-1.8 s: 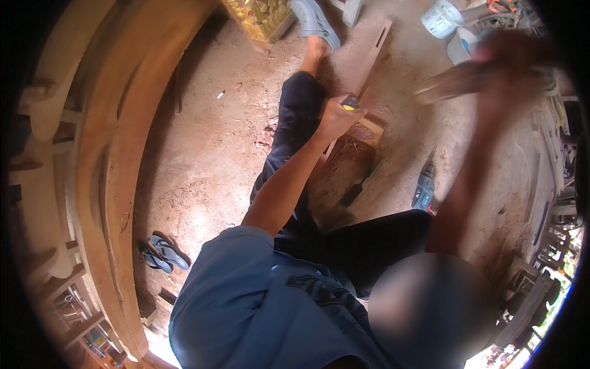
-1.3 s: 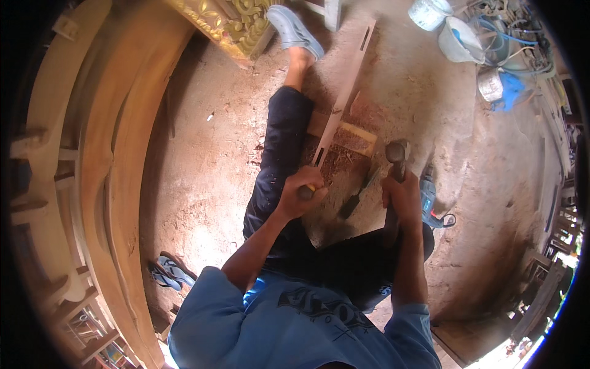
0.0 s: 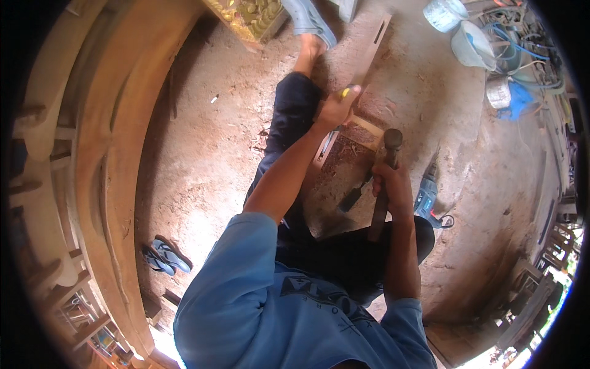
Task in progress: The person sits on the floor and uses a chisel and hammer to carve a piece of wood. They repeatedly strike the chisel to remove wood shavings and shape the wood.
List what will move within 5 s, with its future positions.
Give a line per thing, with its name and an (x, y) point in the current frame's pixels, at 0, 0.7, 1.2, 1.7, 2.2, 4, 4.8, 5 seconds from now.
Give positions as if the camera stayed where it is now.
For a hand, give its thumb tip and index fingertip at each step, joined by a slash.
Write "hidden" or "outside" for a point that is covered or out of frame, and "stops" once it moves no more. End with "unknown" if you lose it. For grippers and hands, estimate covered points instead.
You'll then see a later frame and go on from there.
chisel with yellow and black handle: (344, 98) (336, 116) (312, 82) (326, 79) (342, 107) hidden (356, 95) (352, 110)
hammer with wooden handle: (388, 168) (388, 167) (388, 170) (391, 174) (407, 161) (368, 114) (455, 136) (527, 139)
left hand: (362, 88)/(356, 103) (357, 86)/(351, 96) (318, 42)/(322, 62) (343, 68)/(340, 78) (365, 113)/(352, 108) (365, 113)/(363, 105) (368, 107)/(361, 106) (365, 119)/(358, 115)
right hand: (376, 166)/(380, 167) (378, 167)/(379, 168) (376, 169)/(380, 170) (379, 174)/(383, 175) (388, 162)/(394, 160) (366, 126)/(370, 126) (436, 133)/(438, 133) (538, 86)/(531, 96)

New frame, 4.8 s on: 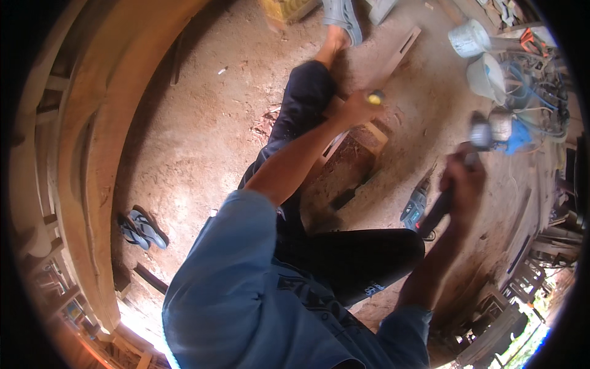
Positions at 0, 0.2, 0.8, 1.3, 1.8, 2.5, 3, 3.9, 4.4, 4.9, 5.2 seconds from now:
chisel with yellow and black handle: (374, 99) (369, 113) (370, 104) (365, 106) (328, 160) (338, 150) (355, 57) (349, 128) (355, 138) (361, 118) (313, 181)
hammer with wooden handle: (467, 164) (532, 186) (498, 129) (392, 127) (404, 179) (397, 164) (402, 164) (403, 177) (509, 262) (396, 172) (393, 181)
left hand: (383, 114)/(376, 111) (380, 125)/(373, 120) (382, 116)/(374, 118) (381, 113)/(373, 114) (348, 169)/(340, 162) (356, 162)/(349, 156) (376, 74)/(388, 80) (366, 139)/(358, 135) (367, 153)/(358, 148) (378, 130)/(369, 131) (349, 170)/(341, 168)
right hand: (451, 157)/(453, 157) (553, 146)/(545, 152) (481, 117)/(480, 119) (382, 136)/(385, 130) (393, 177)/(394, 182) (385, 162)/(388, 165) (391, 162)/(394, 167) (393, 175)/(394, 177) (520, 247)/(527, 234) (384, 176)/(386, 176) (381, 181)/(382, 185)

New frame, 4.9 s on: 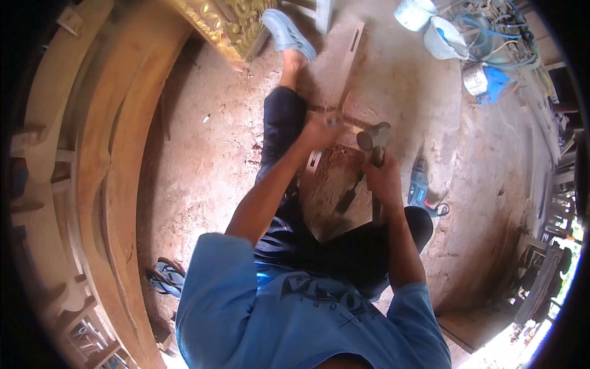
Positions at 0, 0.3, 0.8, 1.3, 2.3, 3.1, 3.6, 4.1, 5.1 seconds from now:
chisel with yellow and black handle: (331, 121) (304, 188) (301, 210) (302, 194) (310, 121) (323, 144) (322, 146) (321, 148) (296, 190)
hammer with wooden handle: (376, 157) (378, 166) (370, 169) (370, 170) (369, 170) (375, 164) (332, 142) (499, 154) (383, 161)
left hand: (349, 126)/(343, 130) (332, 169)/(325, 169) (326, 197)/(321, 196) (308, 211)/(300, 188) (312, 133)/(303, 119) (335, 150)/(326, 145) (332, 156)/(328, 145) (336, 158)/(328, 154) (320, 179)/(315, 182)
right hand: (367, 164)/(369, 164) (367, 169)/(369, 174) (361, 175)/(364, 178) (360, 172)/(364, 175) (359, 171)/(363, 171) (362, 169)/(367, 170) (332, 155)/(343, 141) (427, 121)/(435, 92) (374, 164)/(375, 166)

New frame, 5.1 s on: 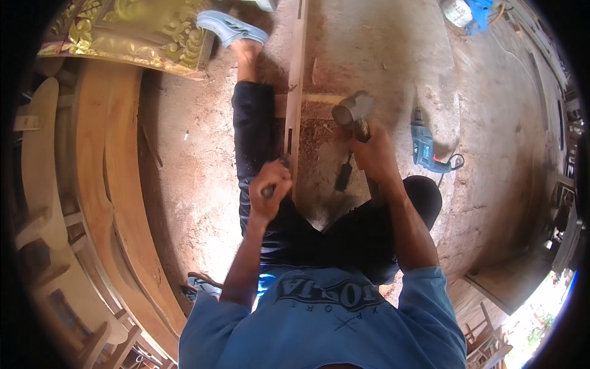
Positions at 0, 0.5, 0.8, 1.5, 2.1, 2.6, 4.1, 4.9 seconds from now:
chisel with yellow and black handle: (270, 188) (288, 176) (289, 186) (235, 130) (242, 107) (261, 120) (290, 124) (285, 119)
hammer with wooden handle: (360, 129) (353, 134) (349, 132) (348, 131) (348, 134) (354, 129) (346, 135) (358, 140)
left hand: (292, 170)/(288, 174) (299, 188)/(289, 164) (300, 191)/(296, 168) (254, 158)/(235, 102) (266, 100)/(260, 104) (289, 117)/(280, 121) (305, 123)/(301, 118) (300, 108)/(294, 126)
right hand: (349, 137)/(354, 136) (341, 141)/(347, 144) (334, 136)/(343, 140) (337, 140)/(343, 142) (341, 144)/(346, 143) (343, 139)/(350, 139) (331, 149)/(338, 140) (346, 153)/(347, 151)

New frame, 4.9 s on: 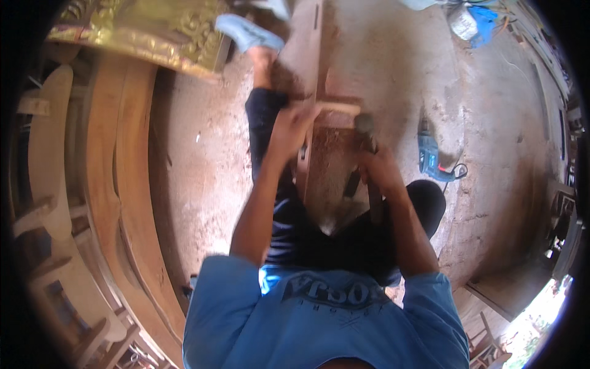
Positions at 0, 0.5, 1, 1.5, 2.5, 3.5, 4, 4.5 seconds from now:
chisel with yellow and black handle: (302, 125) (303, 142) (296, 173) (302, 183) (242, 171) (263, 128) (305, 140) hidden
hammer with wooden handle: (369, 148) (371, 146) (367, 151) (361, 148) (363, 150) (357, 151) (392, 136) (318, 154)
left hand: (317, 115)/(311, 131) (315, 126)/(309, 147) (309, 181)/(299, 162) (311, 198)/(294, 178) (250, 192)/(240, 145) (289, 123)/(281, 125) (327, 150)/(314, 149) (324, 156)/(318, 146)
right hand: (357, 160)/(358, 158) (358, 159)/(356, 159) (357, 158)/(355, 161) (353, 155)/(352, 160) (351, 156)/(349, 157) (349, 155)/(348, 167) (369, 135)/(373, 141) (326, 158)/(332, 153)

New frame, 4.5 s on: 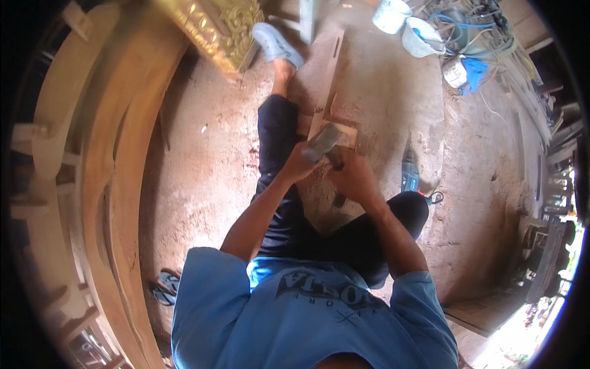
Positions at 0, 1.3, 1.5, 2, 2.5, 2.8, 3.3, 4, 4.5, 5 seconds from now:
chisel with yellow and black handle: hidden (318, 121) (312, 144) (298, 143) (306, 145) (311, 147) (306, 135) (297, 117) (299, 135) (309, 151)
hammer with wooden handle: (330, 152) (362, 165) (358, 164) (368, 160) (317, 152) (462, 108) (332, 147) (360, 145) (362, 151) (358, 150)
left hand: (329, 160)/(324, 151) (333, 124)/(325, 130) (332, 141)/(322, 142) (318, 144)/(310, 146) (322, 152)/(320, 143) (328, 150)/(321, 151) (328, 152)/(327, 142) (318, 120)/(310, 123) (320, 137)/(312, 139) (323, 152)/(315, 152)
right hand: (337, 156)/(341, 154) (354, 172)/(357, 172) (350, 172)/(352, 172) (357, 165)/(361, 167) (326, 162)/(331, 151) (434, 109)/(430, 97) (332, 161)/(339, 156) (351, 152)/(355, 157) (351, 158)/(355, 159) (348, 158)/(351, 160)

